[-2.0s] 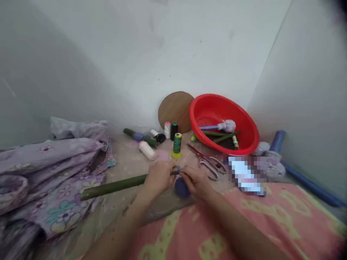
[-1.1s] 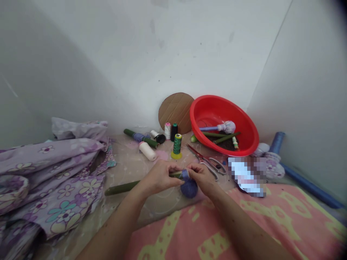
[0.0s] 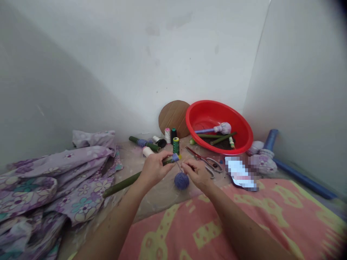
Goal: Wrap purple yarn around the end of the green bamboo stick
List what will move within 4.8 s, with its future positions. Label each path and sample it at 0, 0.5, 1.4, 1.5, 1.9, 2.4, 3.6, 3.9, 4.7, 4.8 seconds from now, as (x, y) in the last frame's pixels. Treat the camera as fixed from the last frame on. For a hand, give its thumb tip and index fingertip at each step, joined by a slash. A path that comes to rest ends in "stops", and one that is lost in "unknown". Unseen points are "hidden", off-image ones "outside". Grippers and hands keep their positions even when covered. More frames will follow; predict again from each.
green bamboo stick: (137, 177) (132, 199) (135, 182) (133, 184) (131, 191) (132, 192) (132, 192) (131, 192) (111, 199) (104, 210)
left hand: (173, 164)/(174, 157) (166, 185)/(168, 175) (164, 178)/(168, 172) (164, 177)/(167, 171) (163, 179)/(166, 173) (161, 180)/(166, 175) (161, 179)/(165, 175) (161, 178)/(165, 174) (159, 168)/(157, 159) (159, 172)/(157, 161)
right hand: (183, 166)/(185, 174) (183, 197)/(182, 195) (183, 197)/(181, 201) (184, 195)/(184, 200) (186, 164)/(188, 171) (160, 154)/(159, 156) (150, 157)/(151, 156) (157, 152)/(156, 152) (176, 186)/(175, 171) (178, 181)/(177, 167)

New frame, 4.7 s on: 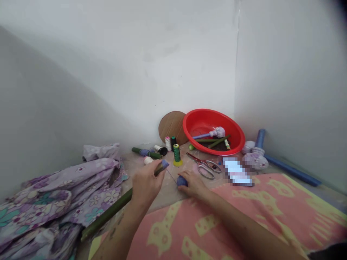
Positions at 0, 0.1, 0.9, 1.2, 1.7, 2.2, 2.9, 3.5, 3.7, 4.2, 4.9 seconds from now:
green bamboo stick: (126, 198) (123, 206) (145, 190) (148, 203) (156, 248) (163, 247) outside outside (155, 257) outside outside
purple yarn ball: (182, 181) (183, 179) (186, 190) (184, 184) (185, 191) stops
left hand: (164, 169)/(161, 162) (164, 171)/(161, 163) (161, 191)/(155, 176) (163, 204)/(159, 187) (181, 215)/(178, 204) (188, 218)/(185, 212) (179, 223)/(180, 216) (178, 228)/(179, 213) (181, 226)/(180, 212) (178, 224)/(177, 212) (180, 230)/(182, 222)
right hand: (180, 188)/(178, 174) (181, 183)/(180, 170) (190, 200)/(179, 183) (187, 186)/(181, 179) (192, 186)/(184, 182) (209, 192)/(202, 188) (183, 213)/(183, 222) (185, 219)/(184, 228) (185, 218)/(183, 226) (185, 221)/(182, 224) (182, 219)/(180, 220)

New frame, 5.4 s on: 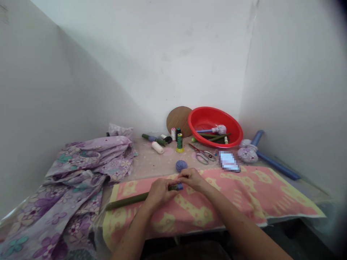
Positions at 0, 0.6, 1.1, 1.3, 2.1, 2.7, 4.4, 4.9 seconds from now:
green bamboo stick: (143, 196) (145, 196) (145, 201) (141, 203) (143, 200) (146, 199) (149, 193) (147, 190)
left hand: (176, 192)/(180, 185) (178, 187)/(182, 179) (179, 178)/(179, 172) (178, 176)/(178, 171) (177, 177)/(176, 174) (178, 179)/(176, 174) (182, 180)/(183, 173) (181, 176)/(182, 170)
right hand: (178, 180)/(178, 182) (182, 177)/(182, 180) (182, 174)/(180, 178) (181, 176)/(180, 181) (181, 179)/(177, 182) (183, 179)/(180, 182) (184, 174)/(184, 178) (182, 174)/(184, 180)

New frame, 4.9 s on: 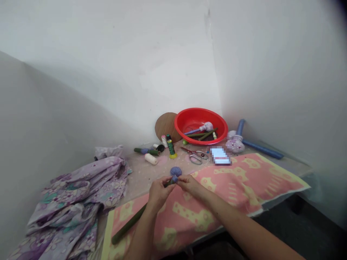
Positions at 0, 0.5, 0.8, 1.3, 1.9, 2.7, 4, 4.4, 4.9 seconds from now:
green bamboo stick: (143, 209) (143, 208) (145, 208) (142, 208) (145, 206) (146, 207) (147, 203) stops
left hand: (174, 185)/(175, 178) (173, 184)/(174, 178) (174, 185)/(174, 179) (173, 188)/(174, 184) (177, 194)/(178, 188) (179, 189)/(180, 181) (175, 183)/(175, 176) (175, 185)/(175, 181) (175, 189)/(179, 185)

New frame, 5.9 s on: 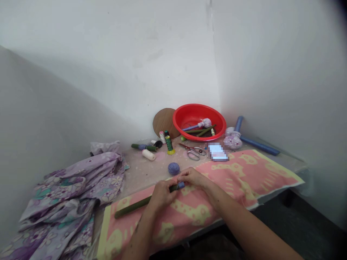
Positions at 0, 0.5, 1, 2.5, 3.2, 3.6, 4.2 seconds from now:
left hand: (176, 192)/(180, 190) (179, 189)/(183, 186) (178, 181)/(180, 177) (173, 175)/(174, 169) (173, 180)/(175, 173) (176, 185)/(180, 177) (179, 188)/(185, 182)

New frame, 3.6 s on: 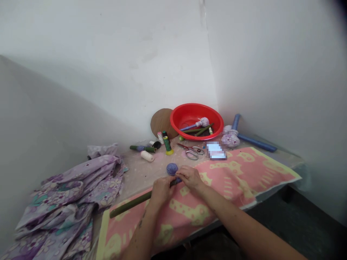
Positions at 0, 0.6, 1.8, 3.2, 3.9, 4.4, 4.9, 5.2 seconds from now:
green bamboo stick: (145, 196) (148, 198) (143, 197) (145, 196) (162, 183) (170, 177) (162, 183) (167, 181)
left hand: (174, 186)/(178, 178) (178, 189)/(183, 182) (178, 180)/(180, 173) (174, 173)/(176, 173) (169, 165)/(171, 168) (172, 164)/(176, 174) (174, 162)/(176, 173) (176, 164)/(179, 177)
right hand: (177, 175)/(175, 177) (179, 177)/(178, 179) (180, 172)/(177, 172) (180, 170)/(179, 173) (180, 170)/(180, 174) (181, 168)/(185, 173) (181, 168)/(185, 173) (180, 169)/(182, 172)

